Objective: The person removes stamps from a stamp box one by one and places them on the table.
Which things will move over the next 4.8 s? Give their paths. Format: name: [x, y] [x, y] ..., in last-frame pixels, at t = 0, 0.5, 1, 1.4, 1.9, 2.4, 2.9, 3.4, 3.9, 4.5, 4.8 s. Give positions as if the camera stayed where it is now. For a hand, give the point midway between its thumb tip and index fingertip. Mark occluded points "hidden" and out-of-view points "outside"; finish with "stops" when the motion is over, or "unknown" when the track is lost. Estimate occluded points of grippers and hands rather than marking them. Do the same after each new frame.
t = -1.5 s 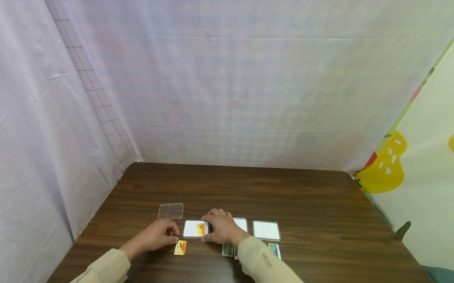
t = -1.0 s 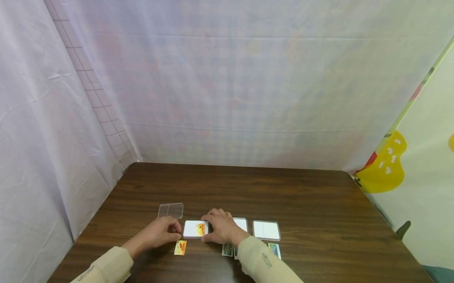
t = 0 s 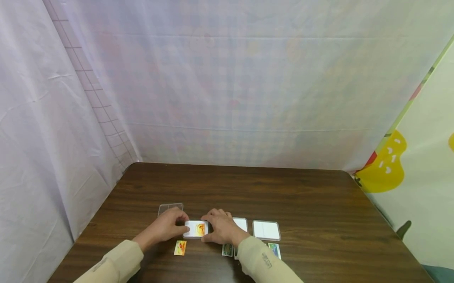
left hand: [196, 224] [202, 220] [204, 223] [204, 224] [205, 225] [205, 226] [205, 224] [205, 224] stops

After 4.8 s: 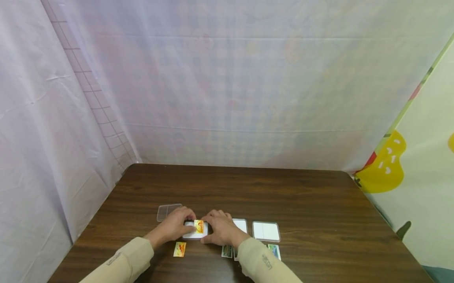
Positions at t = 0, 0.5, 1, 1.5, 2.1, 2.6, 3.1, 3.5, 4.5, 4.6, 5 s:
yellow and red stamp: [199, 226] [198, 227] [198, 224] [196, 221] [193, 222] [189, 226] [188, 235] [189, 245] [191, 248] stops
left hand: [203, 223] [201, 221] [201, 220] [199, 219] [196, 221] [193, 224] [191, 232] [192, 240] [195, 241] [195, 241] [193, 236]

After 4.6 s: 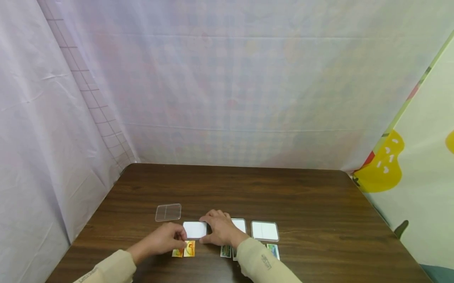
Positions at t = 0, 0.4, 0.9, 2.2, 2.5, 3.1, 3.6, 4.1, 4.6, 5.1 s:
clear plastic box lid: [168, 212] [168, 212] [168, 212] [168, 212] [168, 212] [169, 212] [170, 213] [176, 211] [185, 214] [193, 220]
left hand: [193, 241] [192, 236] [189, 226] [172, 211] [172, 211] [173, 211] [175, 213] [181, 210] [190, 215] [196, 220]

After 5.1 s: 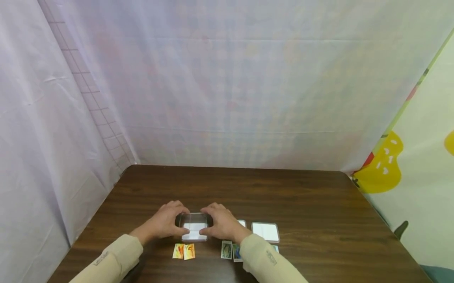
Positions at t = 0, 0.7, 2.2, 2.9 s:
clear plastic box lid: [194, 222] [195, 229] stops
left hand: [197, 222] [198, 228] stops
right hand: [207, 219] [208, 227] stops

